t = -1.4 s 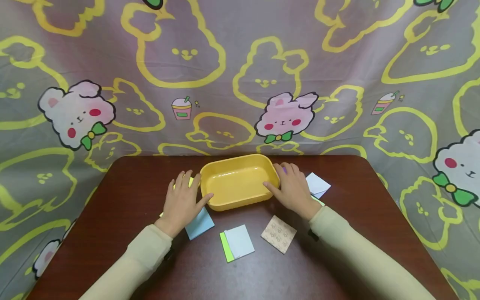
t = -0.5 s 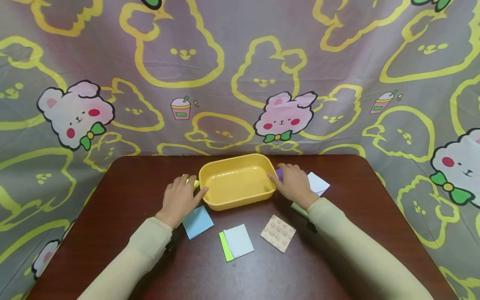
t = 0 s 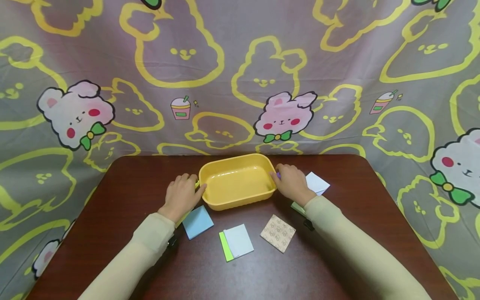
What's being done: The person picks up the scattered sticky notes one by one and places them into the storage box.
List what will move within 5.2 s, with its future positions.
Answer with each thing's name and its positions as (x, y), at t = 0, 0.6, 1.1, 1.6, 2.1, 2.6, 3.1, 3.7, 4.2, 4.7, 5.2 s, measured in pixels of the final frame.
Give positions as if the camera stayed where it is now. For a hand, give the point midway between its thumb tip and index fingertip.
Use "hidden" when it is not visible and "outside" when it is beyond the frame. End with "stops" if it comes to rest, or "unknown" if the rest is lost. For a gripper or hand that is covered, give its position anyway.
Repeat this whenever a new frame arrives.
right hand: (274, 173) (277, 178) (278, 181) (280, 183) (281, 186) (281, 189) (282, 190) (281, 190) (278, 190) (281, 187) (281, 185)

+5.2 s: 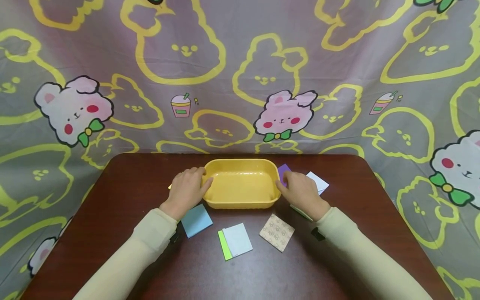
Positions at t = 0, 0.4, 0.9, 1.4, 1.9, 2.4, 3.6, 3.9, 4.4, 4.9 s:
left hand: (207, 177) (212, 178) (219, 180) (227, 181) (232, 183) (237, 185) (247, 187) (249, 188) (254, 187) (257, 187)
right hand: (281, 185) (280, 180) (281, 178) (282, 176) (285, 173) stops

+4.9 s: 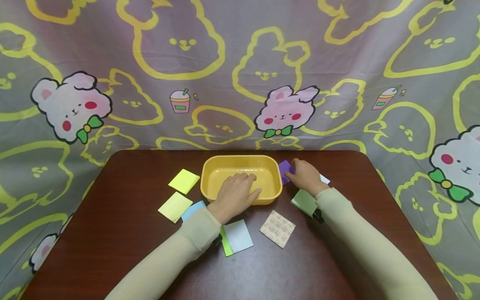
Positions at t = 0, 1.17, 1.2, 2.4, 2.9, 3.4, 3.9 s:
right hand: (289, 169) (286, 175) (286, 175) (288, 164) (288, 162) (290, 162) (292, 159)

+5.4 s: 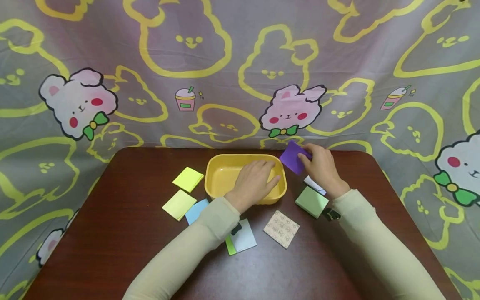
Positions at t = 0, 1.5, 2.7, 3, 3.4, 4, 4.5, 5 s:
purple sticky note pad: (295, 157) (280, 161) (270, 170) (268, 172) (264, 174) (260, 178) (258, 181) (256, 183)
left hand: (277, 169) (269, 165) (259, 168) (258, 168) (255, 171) (252, 172) (251, 174) (249, 176)
right hand: (300, 151) (286, 157) (273, 165) (270, 166) (266, 169) (262, 172) (261, 175) (260, 176)

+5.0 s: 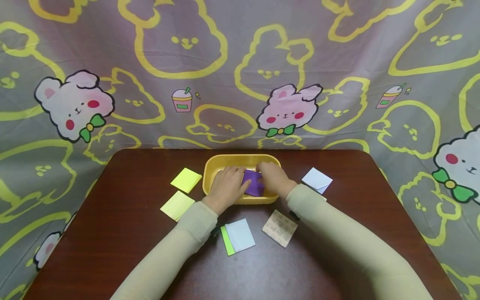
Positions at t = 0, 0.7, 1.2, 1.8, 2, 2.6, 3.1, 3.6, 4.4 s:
left hand: (246, 176) (246, 177) (246, 177) (244, 176) (243, 176) (240, 176) (237, 176) (234, 176) (225, 174)
right hand: (258, 176) (255, 175) (254, 173) (252, 173) (251, 173) (249, 176) (246, 178) (242, 180) (234, 184)

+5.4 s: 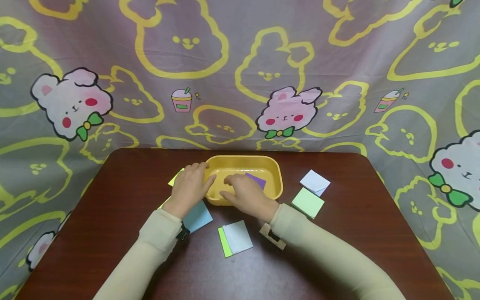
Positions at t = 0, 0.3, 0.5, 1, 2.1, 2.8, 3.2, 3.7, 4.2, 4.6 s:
left hand: (211, 171) (205, 171) (201, 171) (192, 170) (185, 173) (184, 178) (184, 179) (183, 179) (183, 178) (182, 174)
right hand: (222, 189) (219, 190) (218, 190) (214, 191) (206, 191) (203, 192) (202, 192) stops

